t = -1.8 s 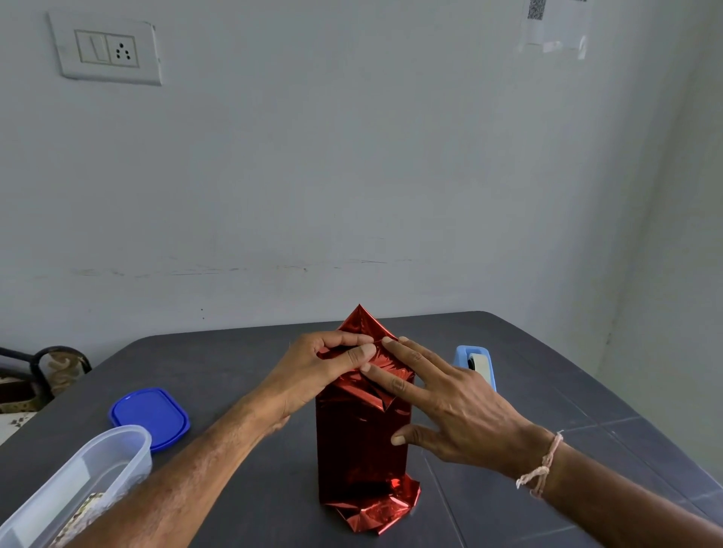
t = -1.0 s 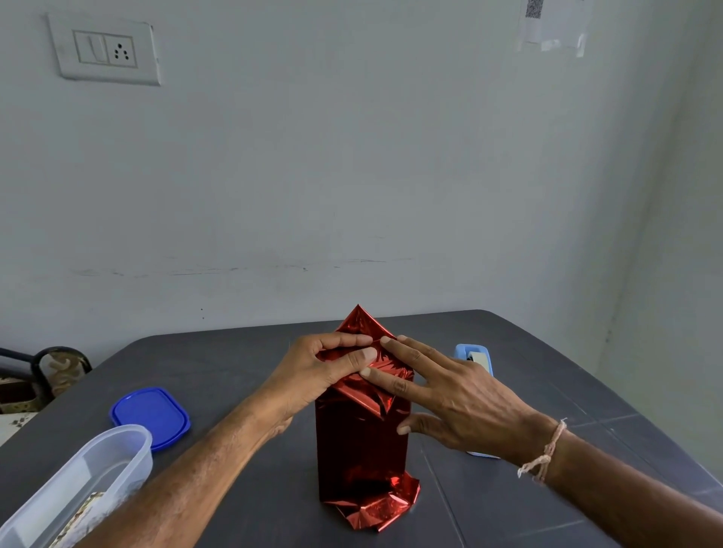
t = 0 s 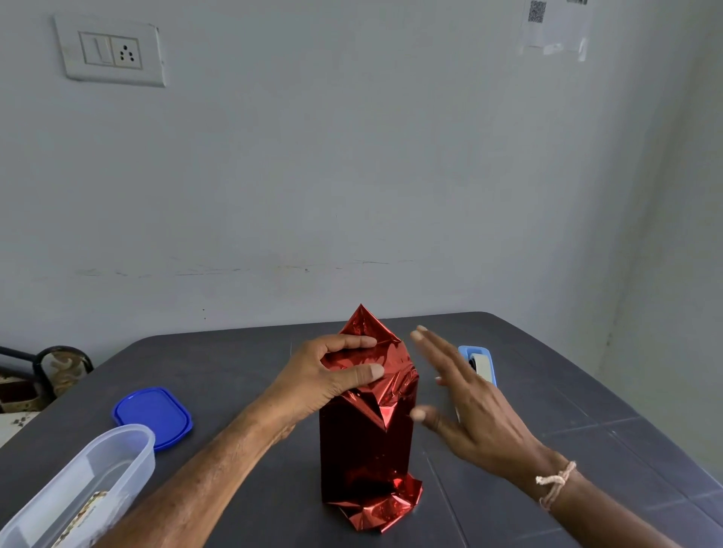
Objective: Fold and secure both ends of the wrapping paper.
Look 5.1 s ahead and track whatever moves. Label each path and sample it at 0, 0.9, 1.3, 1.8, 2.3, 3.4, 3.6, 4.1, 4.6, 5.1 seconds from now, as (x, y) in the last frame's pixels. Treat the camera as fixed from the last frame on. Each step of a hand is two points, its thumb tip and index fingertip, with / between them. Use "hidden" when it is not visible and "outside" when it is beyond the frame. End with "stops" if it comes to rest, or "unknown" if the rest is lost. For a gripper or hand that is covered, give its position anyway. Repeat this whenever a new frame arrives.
right hand: (412, 409)/(419, 333) (485, 397)/(493, 403) (483, 397)/(490, 405) (486, 401)/(492, 403) (485, 399)/(489, 405) (485, 415)/(484, 417) (488, 412)/(486, 419) (489, 414)/(483, 421) (487, 415)/(484, 425) (501, 430)/(495, 444)

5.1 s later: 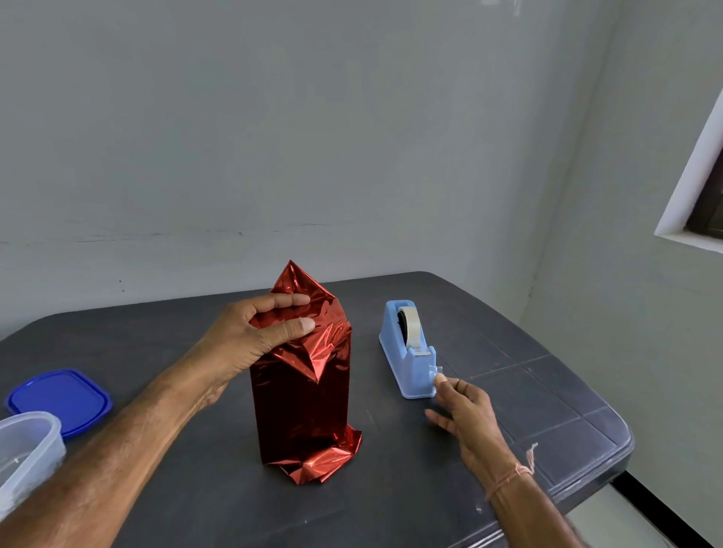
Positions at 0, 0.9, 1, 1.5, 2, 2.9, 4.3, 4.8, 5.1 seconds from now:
piece of clear tape: (438, 372) (292, 303) (290, 303) hidden hidden hidden hidden hidden hidden
left hand: (310, 324)/(310, 295) (316, 321)/(303, 295) (315, 321)/(302, 295) (315, 321)/(307, 294) (314, 323)/(302, 294) (314, 325)/(309, 296) (279, 326)/(276, 315) (286, 321)/(282, 301) (295, 305)/(294, 301)
right hand: (434, 377)/(428, 390) (283, 300)/(313, 313) (280, 302)/(310, 312) (297, 315)/(317, 309) (283, 314)/(320, 310) (282, 305)/(321, 285) (335, 320)/(337, 298) (327, 311)/(323, 300) (321, 295)/(324, 297)

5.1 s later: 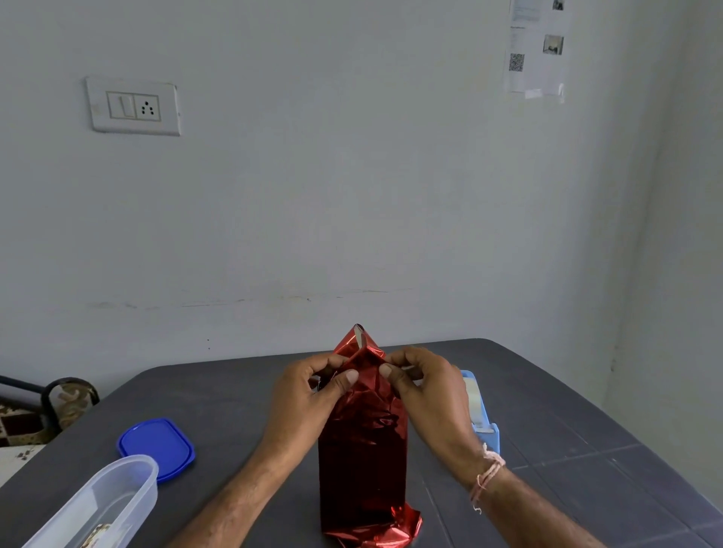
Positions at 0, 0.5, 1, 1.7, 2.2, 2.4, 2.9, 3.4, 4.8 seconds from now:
left hand: (361, 374)/(360, 371) (355, 373)/(329, 345) (373, 360)/(343, 348) (371, 368)/(352, 363) (370, 368)/(358, 371) (366, 366)/(354, 375) stops
right hand: (383, 365)/(386, 367) (378, 366)/(378, 362) (377, 368)/(377, 364) (403, 349)/(400, 363) (386, 380)/(391, 374) (386, 375)/(389, 371) (489, 403)/(491, 414) (475, 421)/(487, 427) (482, 430)/(489, 443)

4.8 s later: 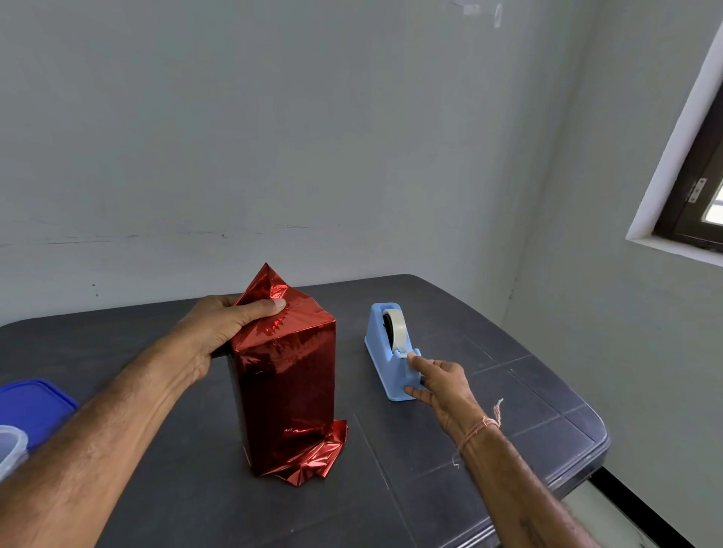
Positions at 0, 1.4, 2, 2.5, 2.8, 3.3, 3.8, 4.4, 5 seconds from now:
piece of clear tape: hidden hidden (312, 293) (293, 303) (299, 311) (299, 306) hidden hidden hidden
right hand: (407, 357)/(413, 368) (404, 375)/(404, 386) (309, 284)/(330, 301) (288, 307)/(313, 304) (336, 291)/(342, 286) (294, 305)/(327, 313) (296, 298)/(314, 303) (300, 285)/(312, 300) (404, 341)/(411, 353)

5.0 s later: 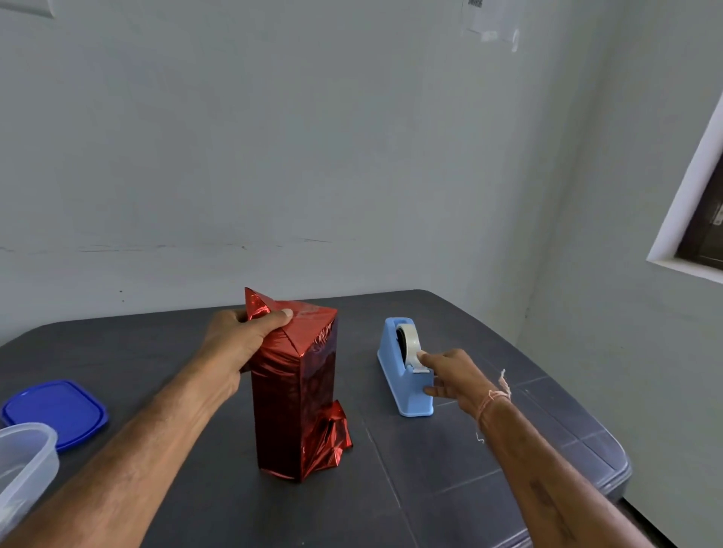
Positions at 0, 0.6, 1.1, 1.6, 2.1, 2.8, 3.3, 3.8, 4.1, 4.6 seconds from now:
piece of clear tape: hidden hidden hidden hidden hidden hidden hidden (368, 324) (290, 312) (278, 328)
right hand: (417, 356)/(424, 369) (414, 360)/(423, 365) (414, 364)/(419, 372) (418, 371)/(421, 387) (418, 380)/(416, 388) (416, 381)/(417, 393) (411, 393)/(414, 403) (368, 325)/(369, 349) (288, 309)/(320, 320) (273, 331)/(302, 328)

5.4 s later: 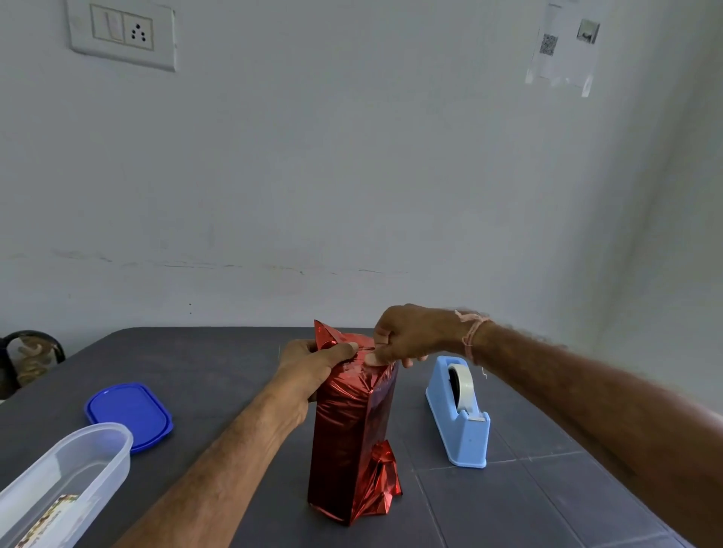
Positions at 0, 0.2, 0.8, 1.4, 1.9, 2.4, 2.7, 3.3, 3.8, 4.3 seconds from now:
box wrapped in red foil paper: (352, 427) (352, 428) (353, 429) (363, 429) (365, 429) (364, 443) (365, 451) (362, 460) (364, 463) (351, 452)
left hand: (361, 345)/(350, 351) (359, 343)/(350, 353) (357, 345)/(347, 353) (372, 365)/(365, 365) (374, 355)/(368, 356) (352, 413)/(347, 344) (353, 406)/(349, 358) (353, 414)/(346, 363) (355, 416)/(347, 361) (359, 399)/(345, 369)
right hand: (364, 360)/(388, 361) (346, 356)/(379, 358) (348, 364)/(373, 349) (371, 332)/(365, 340) (357, 314)/(357, 320) (358, 320)/(361, 322) (365, 338)/(367, 340) (364, 377)/(375, 378) (368, 381)/(372, 388) (372, 384)/(367, 378)

